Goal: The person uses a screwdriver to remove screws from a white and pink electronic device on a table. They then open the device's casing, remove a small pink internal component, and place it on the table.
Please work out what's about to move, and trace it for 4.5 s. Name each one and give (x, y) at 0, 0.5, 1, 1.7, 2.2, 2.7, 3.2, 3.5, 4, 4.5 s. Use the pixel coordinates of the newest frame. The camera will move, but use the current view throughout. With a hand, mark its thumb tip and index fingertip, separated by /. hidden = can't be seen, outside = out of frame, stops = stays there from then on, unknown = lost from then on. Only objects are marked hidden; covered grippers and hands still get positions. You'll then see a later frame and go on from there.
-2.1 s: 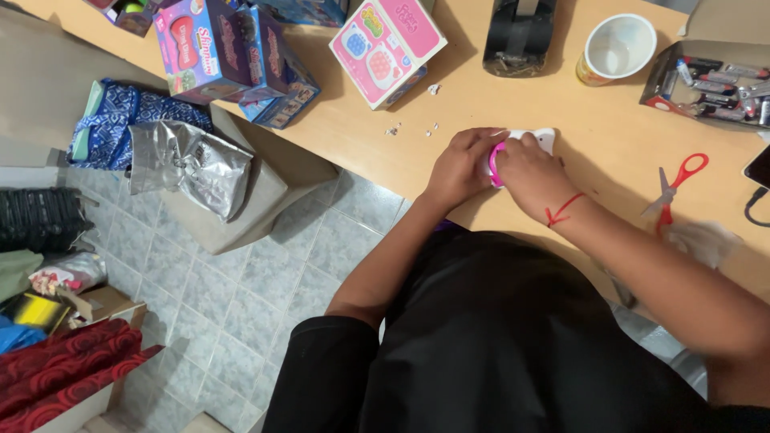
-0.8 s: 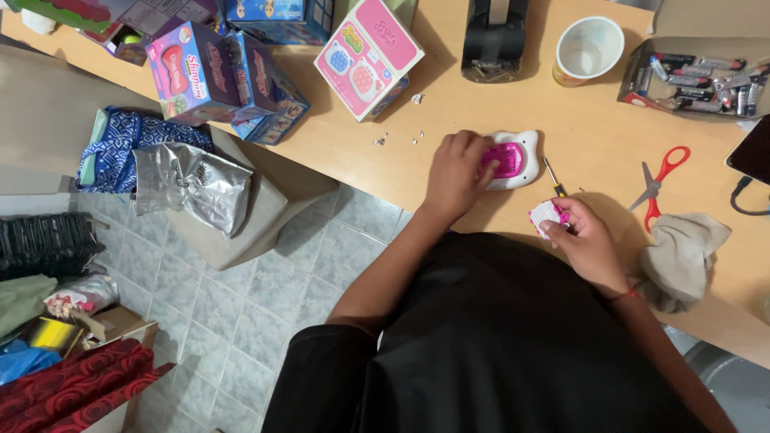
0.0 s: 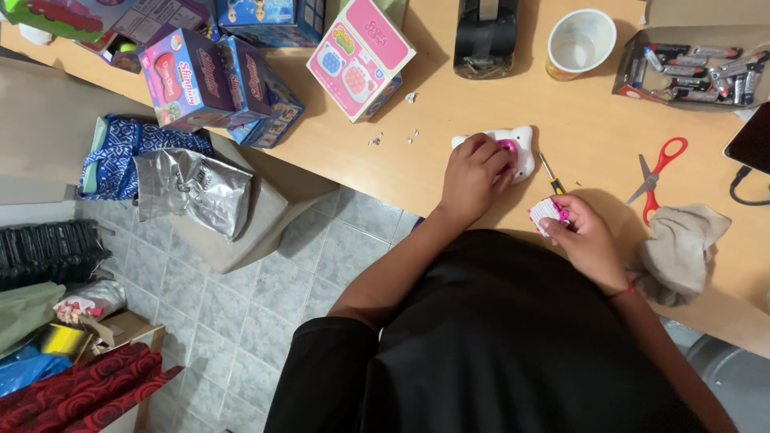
small pink battery cover with white label: (549, 214) (549, 215) (549, 215) (550, 214) (550, 213) (556, 209) (528, 191) (503, 184) (452, 184) (416, 198)
left hand: (512, 170)/(509, 159) (513, 169)/(511, 151) (514, 162)/(502, 160) (510, 154)/(513, 140) (510, 153)/(513, 144) (517, 150)/(516, 146) (518, 190)/(518, 169) (492, 187)/(489, 169) (450, 181)/(460, 169) (414, 195)/(430, 176)
right hand: (541, 221)/(548, 198) (542, 222)/(550, 198) (543, 222)/(550, 198) (542, 220)/(550, 198) (544, 218)/(550, 197) (555, 205)/(553, 195) (561, 193)/(555, 180) (552, 206)/(546, 204) (458, 192)/(458, 195) (442, 160)/(441, 162)

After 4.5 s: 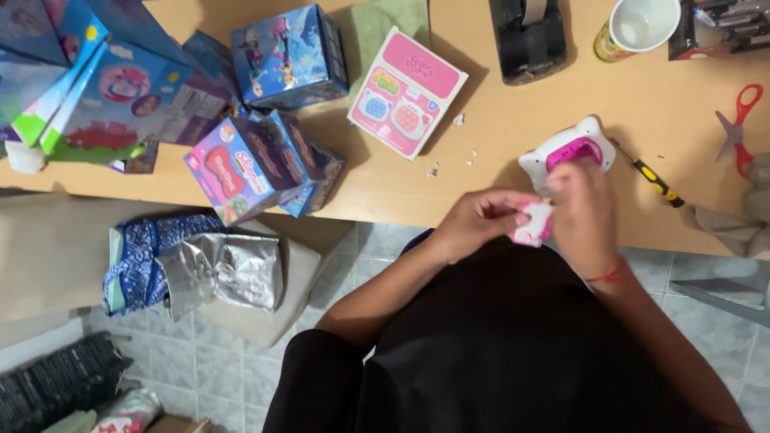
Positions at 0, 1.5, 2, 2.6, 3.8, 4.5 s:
small pink battery cover with white label: (532, 224) (484, 173) (476, 174) (471, 158) (472, 157) (479, 164)
left hand: (532, 222)/(538, 196) (475, 177)/(480, 147) (475, 182)/(478, 159) (458, 154)/(461, 131) (466, 173)/(459, 164) (463, 175)/(454, 171)
right hand: (554, 178)/(554, 180) (497, 171)/(499, 179) (489, 165)/(492, 168) (473, 198)/(478, 193) (511, 177)/(484, 165) (526, 164)/(525, 170)

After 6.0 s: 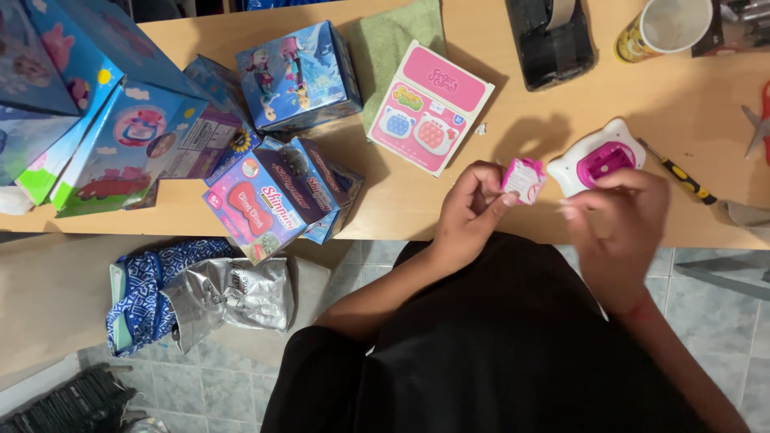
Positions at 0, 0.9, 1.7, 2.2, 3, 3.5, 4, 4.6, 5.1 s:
small pink battery cover with white label: (523, 180) (539, 212) (532, 208) (531, 209) (528, 215) (509, 195) (429, 204) stops
small white sticker scrap: hidden hidden hidden hidden hidden (552, 223) (544, 198) (535, 215) (549, 225)
left hand: (512, 197)/(494, 193) (527, 218)/(515, 208) (524, 214)/(512, 206) (524, 210)/(510, 202) (528, 216)/(514, 209) (492, 194)/(483, 184) (415, 194)/(421, 187) (541, 231)/(540, 209) (549, 223)/(554, 217)
right hand: (568, 202)/(572, 203) (559, 190)/(562, 188) (553, 184)/(559, 188) (547, 198)/(551, 203) (556, 191)/(555, 205) (558, 213)/(555, 215) (550, 202)/(544, 201) (536, 218)/(538, 209) (547, 224)/(552, 219)

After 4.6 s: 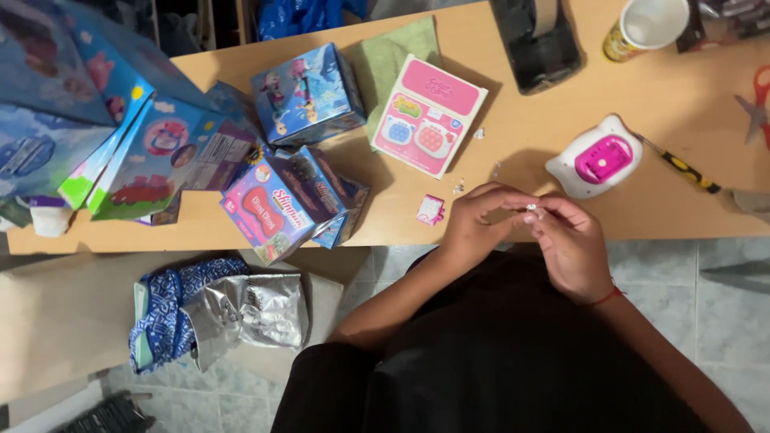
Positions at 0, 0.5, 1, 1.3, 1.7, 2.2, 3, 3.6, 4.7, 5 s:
small white sticker scrap: (532, 209) (546, 218) (550, 213) (563, 207) (588, 204) (633, 203) (688, 200) (728, 175) (757, 183) (750, 177)
left hand: (537, 222)/(534, 201) (544, 214)/(548, 209) (549, 218)/(545, 205) (562, 210)/(558, 204) (585, 210)/(579, 205) (652, 207)/(646, 197) (663, 199)/(659, 193) (699, 207)/(694, 202) (737, 208)/(730, 207) (694, 205)/(680, 205)
right hand: (534, 214)/(535, 205) (545, 219)/(549, 214) (550, 217)/(552, 212) (564, 209)/(565, 204) (583, 203)/(593, 193) (622, 201)/(620, 198) (689, 204)/(685, 203) (733, 177)/(669, 201) (757, 186)/(706, 202) (752, 178)/(690, 192)

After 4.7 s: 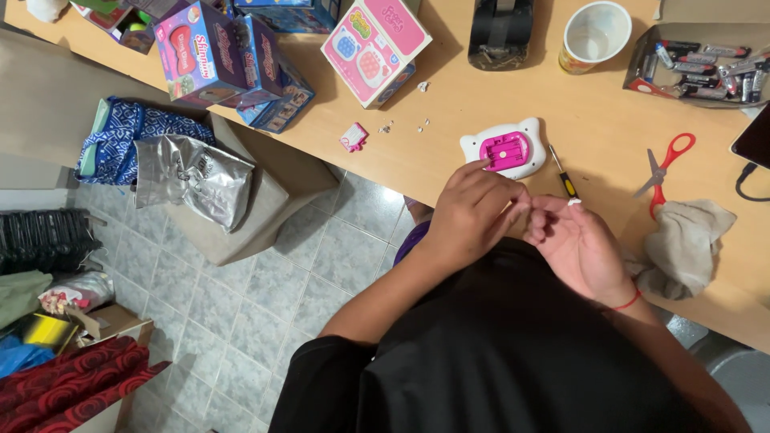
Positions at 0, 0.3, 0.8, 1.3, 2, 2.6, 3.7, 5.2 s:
small white sticker scrap: (574, 202) (583, 201) (557, 220) (542, 210) (550, 221) (549, 222) (419, 152) (394, 126)
left hand: (525, 200)/(521, 196) (505, 189)/(499, 187) (556, 223)/(555, 207) (535, 202)/(529, 205) (547, 218)/(546, 217) (545, 221)/(549, 214) (448, 152)/(423, 165) (405, 138)/(395, 129)
right hand: (573, 204)/(533, 203) (584, 203)/(536, 196) (555, 222)/(542, 203) (557, 218)/(552, 207) (555, 223)/(557, 209) (547, 218)/(558, 217) (505, 193)/(511, 192) (405, 129)/(401, 129)

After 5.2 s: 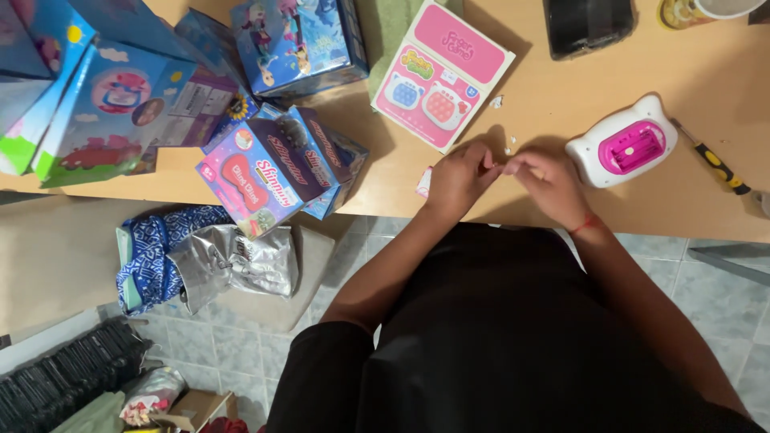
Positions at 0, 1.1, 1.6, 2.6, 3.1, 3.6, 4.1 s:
small white sticker scrap: (502, 167) (516, 150) stops
left hand: (502, 168)/(488, 162) (471, 170)/(468, 156) (483, 160)/(489, 144) (471, 184)/(469, 142) (488, 186)/(495, 131) (552, 208)/(563, 195) (672, 229)/(678, 218)
right hand: (510, 163)/(504, 165) (515, 192)/(504, 187) (520, 184)/(505, 175) (503, 203)/(491, 171) (511, 175)/(513, 130) (561, 208)/(561, 212) (697, 246)/(703, 244)

